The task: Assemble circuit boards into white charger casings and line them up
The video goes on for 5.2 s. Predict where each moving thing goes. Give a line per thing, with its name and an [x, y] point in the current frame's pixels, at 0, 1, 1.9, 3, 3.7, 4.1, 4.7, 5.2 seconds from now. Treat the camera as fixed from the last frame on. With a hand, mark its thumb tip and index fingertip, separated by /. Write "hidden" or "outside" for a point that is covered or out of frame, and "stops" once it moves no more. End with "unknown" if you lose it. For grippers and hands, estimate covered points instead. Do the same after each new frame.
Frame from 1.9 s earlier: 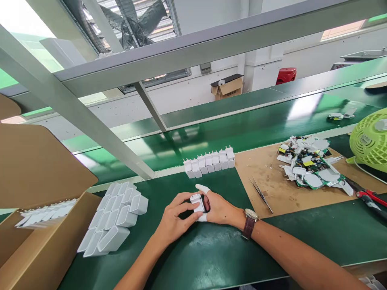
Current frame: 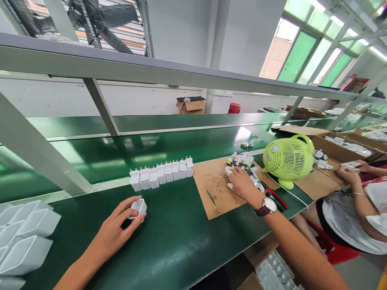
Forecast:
white charger casing: [138, 209] [134, 215] [134, 216] [133, 217] stops
circuit board with wired plug cap: hidden hidden hidden hidden hidden [215, 176] [215, 178] [187, 197]
left hand: [143, 215]/[138, 219] [138, 224]/[136, 227] [137, 225]/[134, 230] [137, 226]/[133, 231] [146, 221]/[154, 216] [213, 192]/[213, 181] [217, 181]/[216, 172] [196, 204]/[194, 194]
right hand: [228, 182]/[222, 175] [225, 185]/[214, 181] [221, 186]/[219, 183] [222, 175]/[213, 172] [217, 180]/[210, 173] [217, 175]/[212, 168] [222, 161]/[215, 161] [220, 173]/[216, 167]

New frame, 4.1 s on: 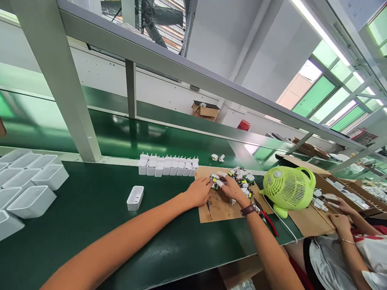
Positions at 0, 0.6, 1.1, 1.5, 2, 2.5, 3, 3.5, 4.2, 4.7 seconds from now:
circuit board with wired plug cap: [216, 182] [216, 184] [191, 192] [171, 208] [165, 213] [166, 210] [168, 210] [165, 216] [163, 188] [166, 196]
circuit board with wired plug cap: [215, 157] [215, 157] [215, 157] [215, 157] [186, 150] [213, 167] hidden hidden hidden hidden
left hand: [211, 196]/[213, 187] [218, 188]/[218, 179] [199, 201]/[196, 192] [176, 210]/[178, 205] [169, 227]/[173, 213] [174, 213]/[174, 211] [169, 202]/[175, 203] [166, 208]/[172, 211] [138, 190]/[143, 172] [144, 208]/[146, 188]
right hand: [219, 182]/[215, 174] [227, 170]/[220, 168] [222, 181]/[219, 174] [218, 173]/[214, 171] [191, 158]/[193, 155] [228, 180]/[220, 176] [187, 209]/[184, 196] [166, 219]/[170, 213] [172, 195]/[168, 179] [171, 202]/[168, 186]

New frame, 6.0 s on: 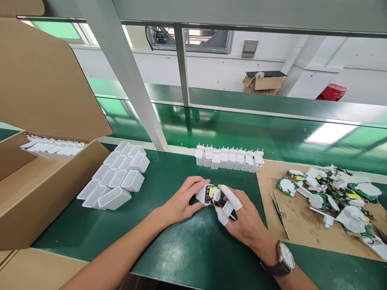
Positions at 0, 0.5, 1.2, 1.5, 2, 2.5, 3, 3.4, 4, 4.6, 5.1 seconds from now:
white charger casing: [203, 194] [204, 195] [199, 194] [204, 192] [209, 192] [210, 196] [210, 194] [206, 198] [210, 198] [212, 196] [209, 194]
circuit board with wired plug cap: [213, 195] [213, 195] [205, 194] [204, 192] [207, 190] hidden hidden hidden hidden hidden hidden
left hand: [205, 203]/[210, 182] [206, 204]/[211, 182] [197, 196]/[203, 181] [199, 197]/[198, 171] [206, 207]/[195, 168] [203, 196]/[202, 191] [203, 195]/[202, 190] [212, 217]/[202, 178] [207, 216]/[204, 183] [209, 208]/[217, 200] [212, 210]/[213, 204]
right hand: [223, 206]/[221, 186] [222, 206]/[220, 186] [211, 205]/[200, 194] [209, 201]/[201, 193] [214, 200]/[206, 192] [212, 202]/[208, 190] [214, 203]/[205, 195] [214, 195]/[210, 192] [214, 194]/[211, 193] [205, 208]/[212, 175] [205, 208]/[211, 176]

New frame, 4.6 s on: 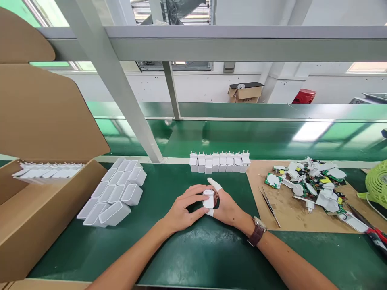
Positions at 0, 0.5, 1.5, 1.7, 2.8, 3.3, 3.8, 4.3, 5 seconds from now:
white charger casing: [209, 199] [206, 197] [187, 163] stops
white charger casing: [114, 214] [114, 214] [114, 214] [113, 215] [196, 195] [199, 197] [201, 198] stops
circuit board with wired plug cap: hidden hidden hidden hidden [218, 203] [216, 201] [213, 195] stops
left hand: [206, 208]/[212, 199] [209, 210]/[209, 204] [126, 190]/[120, 190] [115, 220]/[106, 221] [198, 205]/[196, 203] [201, 210]/[197, 177] [204, 206]/[201, 180] [205, 205]/[203, 180] [207, 207]/[205, 181]
right hand: [203, 210]/[207, 179] [204, 211]/[206, 181] [212, 203]/[214, 211] [240, 170]/[240, 159] [216, 198]/[213, 194] [228, 207]/[216, 192] [224, 206]/[219, 187] stops

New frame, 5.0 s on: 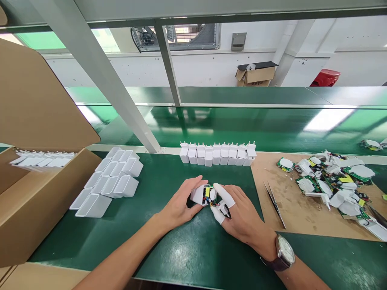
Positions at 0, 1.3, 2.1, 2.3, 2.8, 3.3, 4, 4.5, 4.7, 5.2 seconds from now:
white charger casing: [198, 194] [199, 196] [202, 193] [207, 195] [202, 195] [207, 195] [207, 196] [208, 196] [207, 195] [188, 188]
left hand: [203, 203]/[201, 176] [193, 194]/[192, 176] [198, 204]/[192, 176] [204, 204]/[196, 181] [206, 213]/[198, 182] [196, 194]/[196, 181] [204, 198]/[218, 193] [205, 198]/[215, 196] [207, 212]/[213, 197] [189, 196]/[186, 191]
right hand: [222, 205]/[213, 184] [207, 200]/[199, 190] [206, 196]/[201, 189] [209, 190]/[202, 191] [207, 196]/[207, 188] [202, 208]/[207, 177] [201, 209]/[205, 175] [203, 209]/[206, 175] [202, 210]/[206, 176] [202, 213]/[204, 180]

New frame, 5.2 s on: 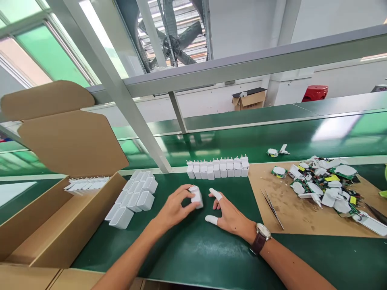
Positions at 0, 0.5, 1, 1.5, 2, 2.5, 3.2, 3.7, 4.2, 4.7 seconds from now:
white charger casing: [196, 197] [184, 169] stops
white charger casing: [145, 201] [145, 201] [145, 201] [145, 201] [145, 201] [144, 203] [200, 207] [202, 212] [199, 202] [198, 204]
circuit board with wired plug cap: [273, 152] [273, 152] [273, 152] [273, 152] [273, 152] [273, 152] [273, 152] [206, 148] [203, 203] [205, 200]
left hand: [195, 202]/[193, 199] [187, 172]/[185, 169] [186, 173]/[187, 172] [180, 170]/[180, 171] [167, 155]/[170, 145] [156, 187]/[147, 189] [202, 216]/[196, 212] [201, 226]/[197, 216] [200, 209]/[196, 205] [199, 218]/[195, 190]
right hand: [208, 219]/[208, 189] [211, 212]/[207, 196] [212, 212]/[207, 193] [212, 212]/[209, 205] [212, 212]/[207, 199] [212, 213]/[206, 201] [229, 160]/[223, 151] [213, 151]/[213, 147] [213, 197]/[212, 195] [222, 207]/[213, 193]

